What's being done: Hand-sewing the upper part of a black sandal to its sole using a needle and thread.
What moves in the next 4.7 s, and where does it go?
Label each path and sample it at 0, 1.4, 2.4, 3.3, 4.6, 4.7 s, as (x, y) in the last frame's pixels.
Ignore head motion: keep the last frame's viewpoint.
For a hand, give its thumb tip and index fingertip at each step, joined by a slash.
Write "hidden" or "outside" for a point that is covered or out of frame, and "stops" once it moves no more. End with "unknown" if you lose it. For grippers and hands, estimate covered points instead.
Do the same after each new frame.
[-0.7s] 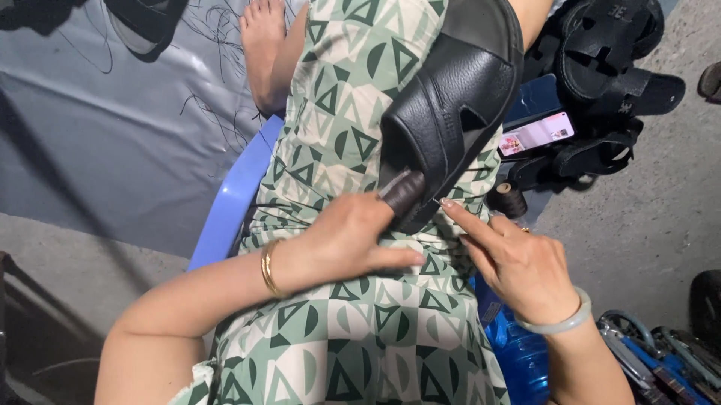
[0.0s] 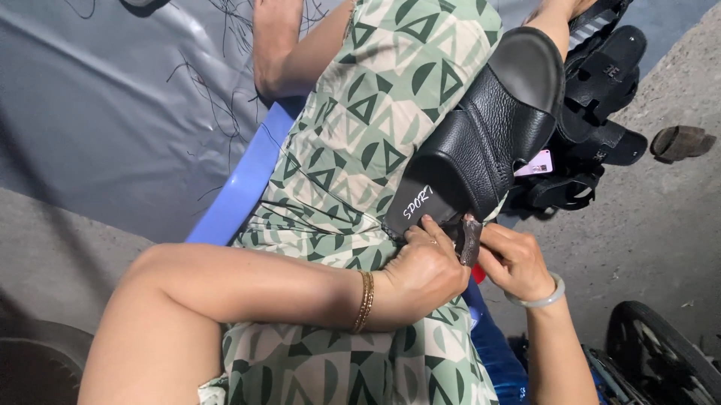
black leather sandal: (482, 137) (481, 145) (480, 133) (461, 138) stops
sewing awl with brass-capped handle: hidden (475, 242) (484, 246) (498, 266) (511, 279) (546, 289)
left hand: (461, 256)/(439, 236) (434, 223)/(435, 221) (446, 243)/(439, 216) (383, 202)/(356, 201) (320, 86)/(331, 93) (323, 87)/(333, 96)
right hand: (475, 246)/(465, 240) (469, 253)/(474, 218) (496, 265)/(479, 230) (466, 266)/(477, 249) (493, 269)/(492, 261) (524, 282)/(524, 281)

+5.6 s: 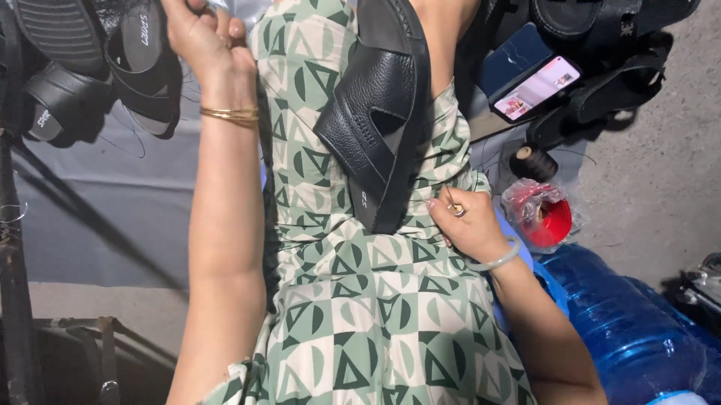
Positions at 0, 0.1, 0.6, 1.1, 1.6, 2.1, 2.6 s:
black leather sandal: (379, 113) (379, 113) (390, 104) (393, 105) (395, 97) (392, 105) (393, 103)
sewing awl with brass-capped handle: (454, 206) (468, 202) (418, 212) (441, 226) (408, 206) (410, 207) (428, 212)
left hand: outside/(193, 10) outside/(193, 11) (352, 214)/(366, 190) (365, 217)/(374, 197) (371, 231)/(377, 222) (358, 236)/(358, 232) (403, 218)/(355, 203)
right hand: (432, 200)/(453, 219) (444, 197)/(458, 208) (429, 225)/(408, 196) (460, 233)/(407, 196) (407, 220)/(405, 201) (411, 222)/(398, 189) (441, 229)/(411, 188)

